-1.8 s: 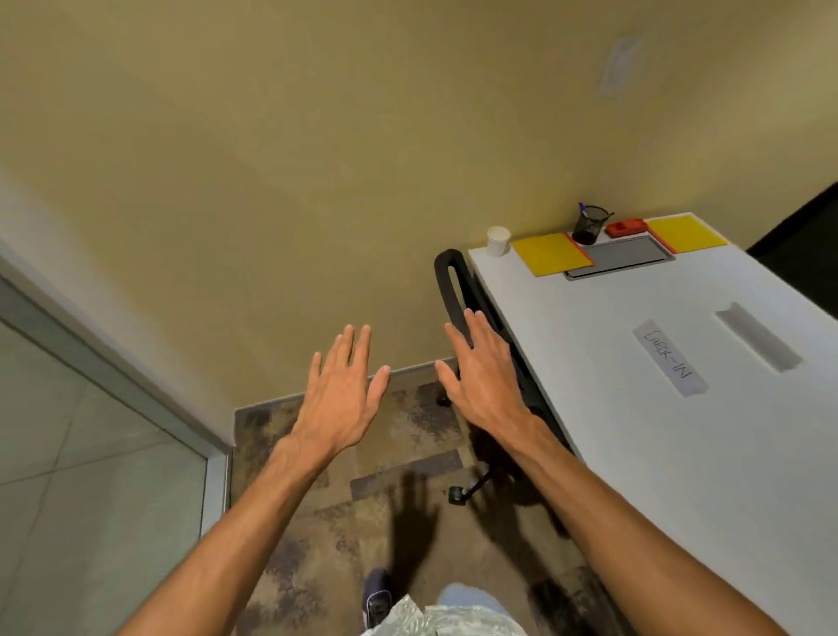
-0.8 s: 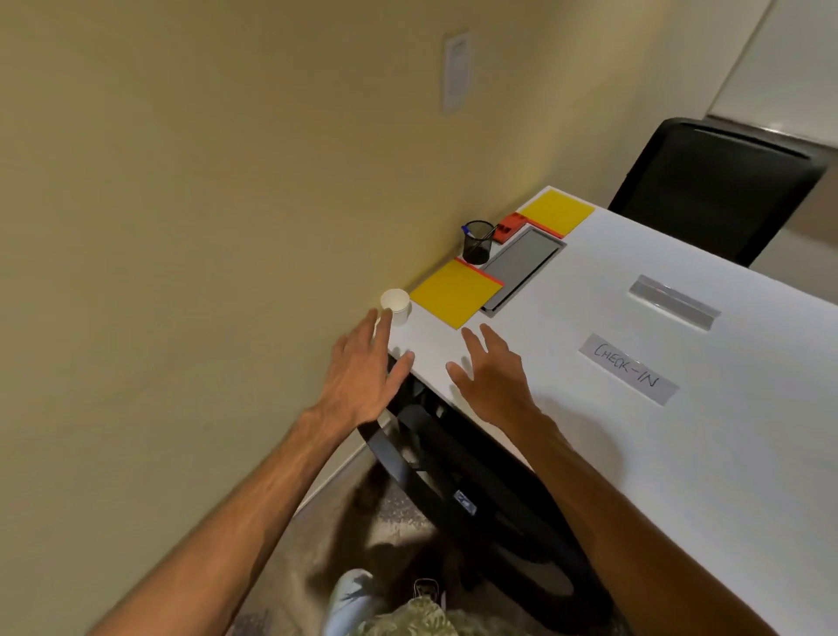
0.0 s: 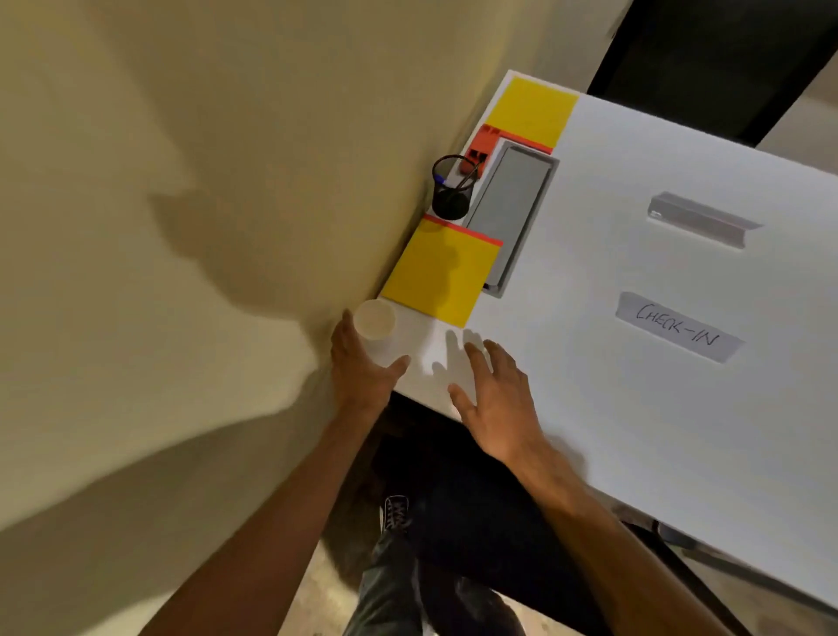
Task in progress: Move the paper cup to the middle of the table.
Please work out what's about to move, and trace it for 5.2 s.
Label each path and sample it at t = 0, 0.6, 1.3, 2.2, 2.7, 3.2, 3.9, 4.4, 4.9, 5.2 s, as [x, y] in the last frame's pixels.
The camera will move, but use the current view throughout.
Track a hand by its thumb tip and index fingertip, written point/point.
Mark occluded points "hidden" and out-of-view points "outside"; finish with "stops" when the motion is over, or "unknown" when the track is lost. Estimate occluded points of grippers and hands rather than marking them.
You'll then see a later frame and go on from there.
white paper cup: [377, 333] [379, 325] [529, 391] [656, 433] [801, 438] [815, 382] [782, 361] stops
white paper cup: [375, 321] [378, 317] [515, 356] [662, 369] [785, 422] [800, 391] [768, 393] [779, 403] outside outside
left hand: [409, 358]/[344, 315] [404, 323]/[362, 310] [539, 380]/[515, 330] [689, 383]/[656, 325] outside/[753, 376] outside/[776, 359] [803, 402]/[746, 369] [812, 411]/[756, 374] outside outside
right hand: [453, 384]/[471, 342] [469, 386]/[488, 352] [493, 403]/[540, 345] [637, 462]/[687, 420] [790, 464]/[827, 439] [799, 404]/[837, 387] [769, 375]/[805, 362] [777, 390]/[832, 363] outside outside

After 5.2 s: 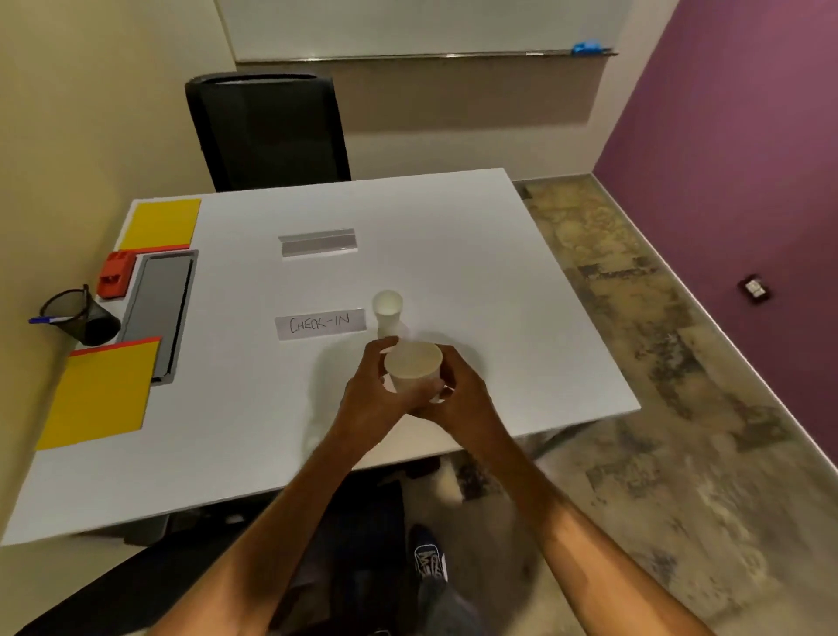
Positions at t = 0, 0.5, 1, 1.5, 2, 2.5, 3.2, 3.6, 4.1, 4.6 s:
white paper cup: [414, 370] [644, 447] outside outside outside [798, 165] [681, 81] [601, 43] [515, 30] [450, 27]
left hand: [443, 382]/[404, 339] [574, 461]/[540, 395] [828, 479]/[790, 403] outside outside/[816, 247] [759, 184]/[735, 156] [665, 102]/[646, 80] [585, 65]/[564, 57] [510, 52]/[488, 47] [456, 43]/[436, 44]
right hand: [396, 401]/[417, 349] [605, 462]/[658, 425] outside outside outside [788, 177]/[798, 158] [679, 92]/[678, 76] [601, 54]/[598, 39] [520, 40]/[511, 28] [461, 35]/[444, 25]

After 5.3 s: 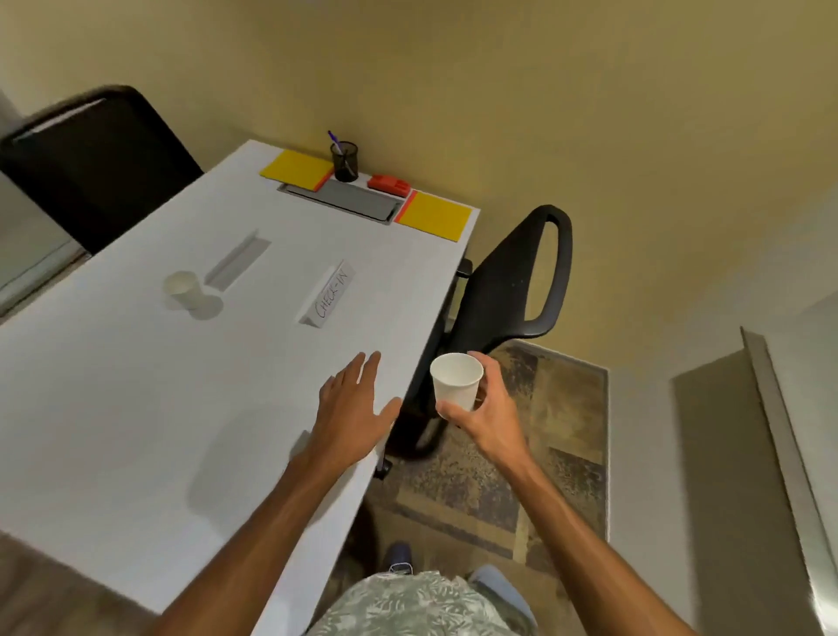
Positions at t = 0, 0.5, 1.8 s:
white paper cup: [456, 380] [321, 320] [284, 329]
left hand: [398, 394]/[373, 349] [292, 363]/[252, 336] [277, 375]/[232, 372]
right hand: [436, 408]/[466, 356] [314, 343]/[325, 301] [285, 343]/[289, 320]

